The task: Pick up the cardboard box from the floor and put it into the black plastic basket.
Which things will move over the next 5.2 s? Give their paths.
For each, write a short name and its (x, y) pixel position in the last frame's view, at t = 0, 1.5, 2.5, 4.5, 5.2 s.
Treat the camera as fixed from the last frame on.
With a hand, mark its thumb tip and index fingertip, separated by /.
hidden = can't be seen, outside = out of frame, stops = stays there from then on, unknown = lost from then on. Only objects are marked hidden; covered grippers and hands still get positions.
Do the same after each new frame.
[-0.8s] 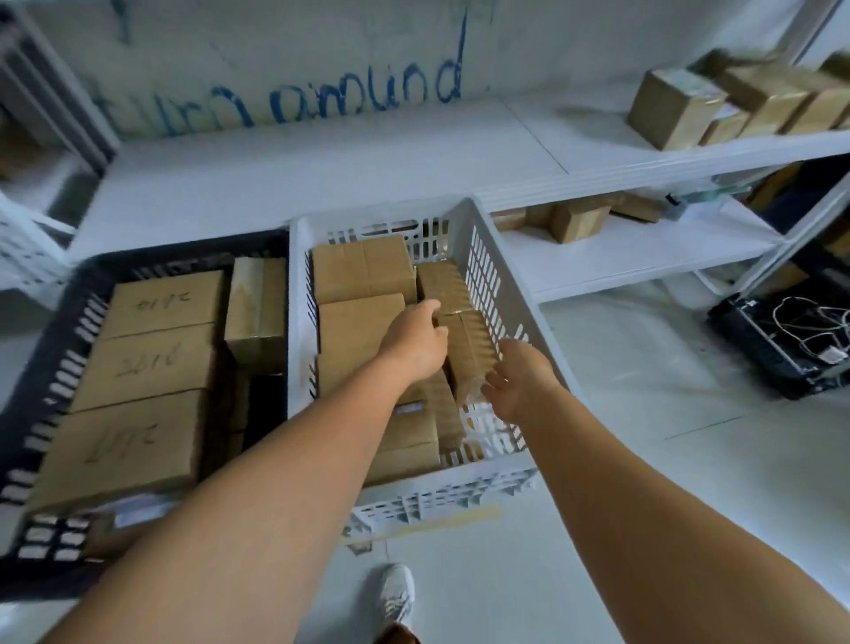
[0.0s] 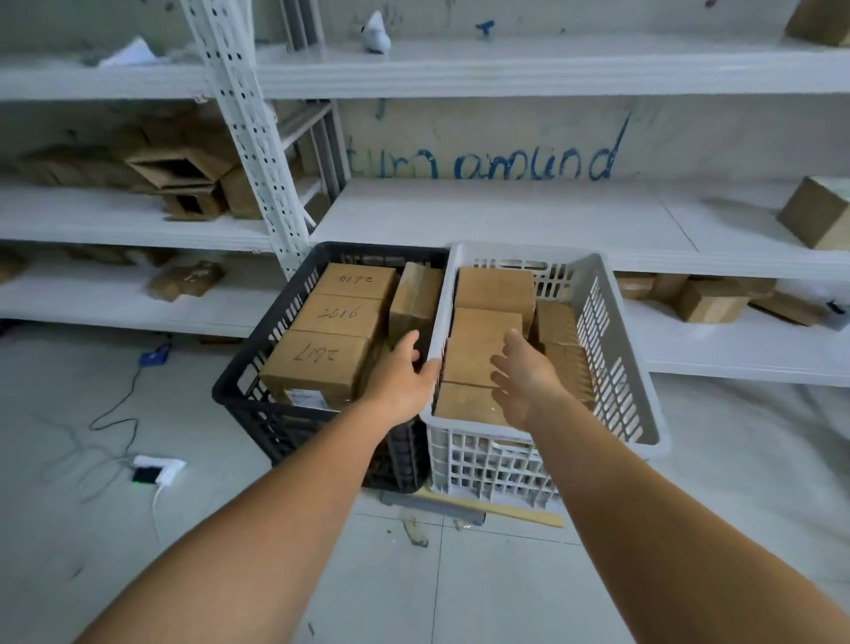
left hand: (436, 355)/(414, 325) (314, 380)/(326, 342) (381, 315)/(404, 287) (504, 443)/(544, 395) (512, 433)/(541, 370)
right hand: (503, 334)/(499, 351) (367, 382)/(347, 403) (410, 303)/(408, 314) (545, 383)/(536, 387) (550, 389)/(537, 403)

